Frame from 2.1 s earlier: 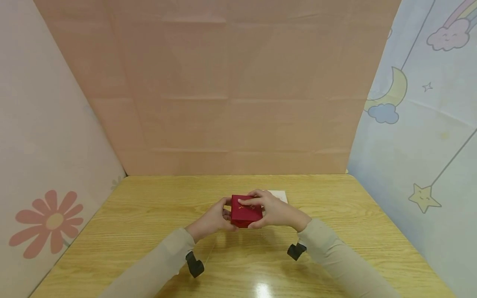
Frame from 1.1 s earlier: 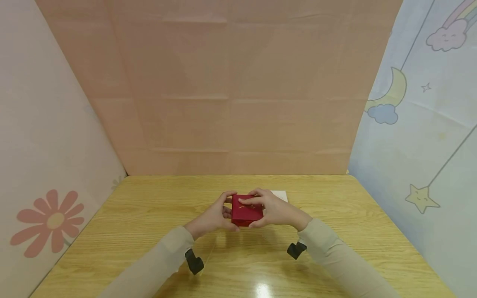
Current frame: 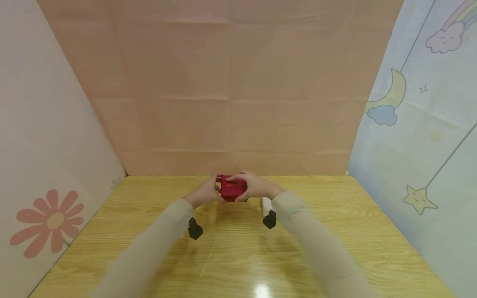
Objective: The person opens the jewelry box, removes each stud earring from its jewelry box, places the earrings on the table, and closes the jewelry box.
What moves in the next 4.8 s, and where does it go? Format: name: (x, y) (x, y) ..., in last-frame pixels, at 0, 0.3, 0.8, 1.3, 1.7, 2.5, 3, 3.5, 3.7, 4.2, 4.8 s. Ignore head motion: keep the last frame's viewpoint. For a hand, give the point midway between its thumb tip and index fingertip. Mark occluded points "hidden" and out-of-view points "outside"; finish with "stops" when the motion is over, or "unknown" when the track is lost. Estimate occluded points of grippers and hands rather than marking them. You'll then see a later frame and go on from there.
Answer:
red jewelry box: (233, 188) (232, 195) (230, 200) (229, 201) (229, 202) (226, 193) stops
white box lid with flower print: (267, 204) (267, 204) (267, 204) (267, 204) (267, 204) (267, 204) (267, 204) (279, 203) (274, 199) (274, 193) (257, 170)
white box base with black insert: hidden hidden hidden hidden hidden (274, 212) (274, 212) (275, 215) (273, 213) (274, 210) (258, 194)
left hand: (229, 190) (227, 198) (226, 204) (226, 204) (225, 203) (240, 186) (269, 193) (274, 203) (272, 204) (273, 201) (255, 182)
right hand: (234, 193) (232, 200) (231, 205) (230, 205) (230, 203) (273, 185) (278, 191) (280, 204) (279, 204) (279, 200) (264, 183)

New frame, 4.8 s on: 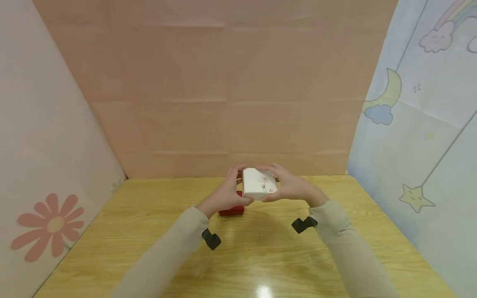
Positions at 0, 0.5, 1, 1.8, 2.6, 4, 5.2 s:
white box lid with flower print: (259, 181) (249, 199) (250, 202) (248, 202) (250, 203) (289, 191) (287, 206)
white box base with black insert: (257, 197) (248, 214) (249, 218) (247, 218) (247, 218) (242, 204) (243, 204)
left hand: (254, 184) (244, 203) (246, 209) (247, 208) (249, 210) (239, 209) (240, 210)
right hand: (263, 185) (254, 203) (253, 206) (248, 207) (248, 209) (289, 192) (287, 206)

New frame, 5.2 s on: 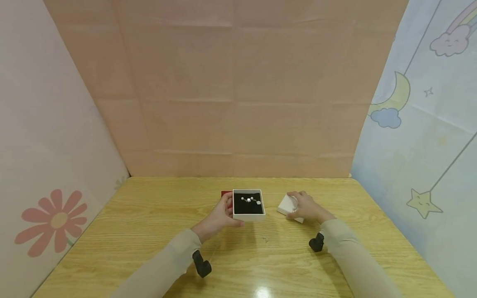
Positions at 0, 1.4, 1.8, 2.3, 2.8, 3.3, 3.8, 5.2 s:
white box base with black insert: (248, 204) (249, 212) (247, 232) stops
white stud earring: (256, 200) (258, 209) (255, 231) stops
white stud earring: (247, 199) (248, 207) (246, 227) stops
left hand: (245, 210) (246, 216) (243, 236) (244, 240) (242, 238) (239, 236) (238, 240) (238, 241)
right hand: (291, 207) (281, 201) (280, 202) (281, 204) (282, 205) (282, 204) (282, 205) (277, 208)

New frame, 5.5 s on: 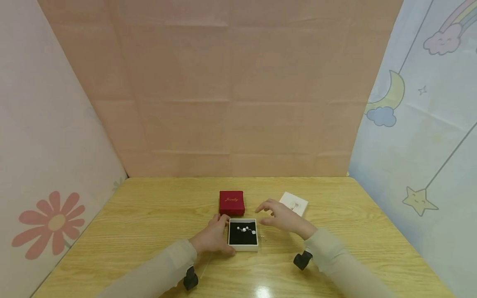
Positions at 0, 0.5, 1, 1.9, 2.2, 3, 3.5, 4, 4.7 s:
white stud earring: (251, 231) (251, 231) (248, 229) (248, 227) (252, 223) (273, 226) (272, 234) stops
right hand: (261, 219) (250, 232) (250, 233) (250, 230) (253, 221) (276, 229) (276, 237) stops

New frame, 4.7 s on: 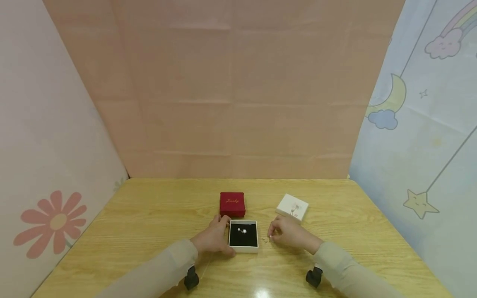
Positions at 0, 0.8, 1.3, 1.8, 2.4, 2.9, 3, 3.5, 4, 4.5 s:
right hand: (275, 241) (274, 241) (273, 241) (272, 241) (271, 241) (254, 223) (249, 225) (242, 234) stops

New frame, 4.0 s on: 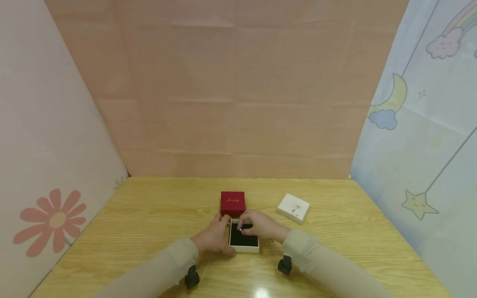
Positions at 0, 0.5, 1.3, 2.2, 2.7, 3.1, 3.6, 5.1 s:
white stud earring: (241, 229) (243, 229) (271, 221) (279, 235) stops
right hand: (244, 235) (244, 232) (273, 225) (282, 239) (281, 240) (279, 239) (279, 240) (279, 225)

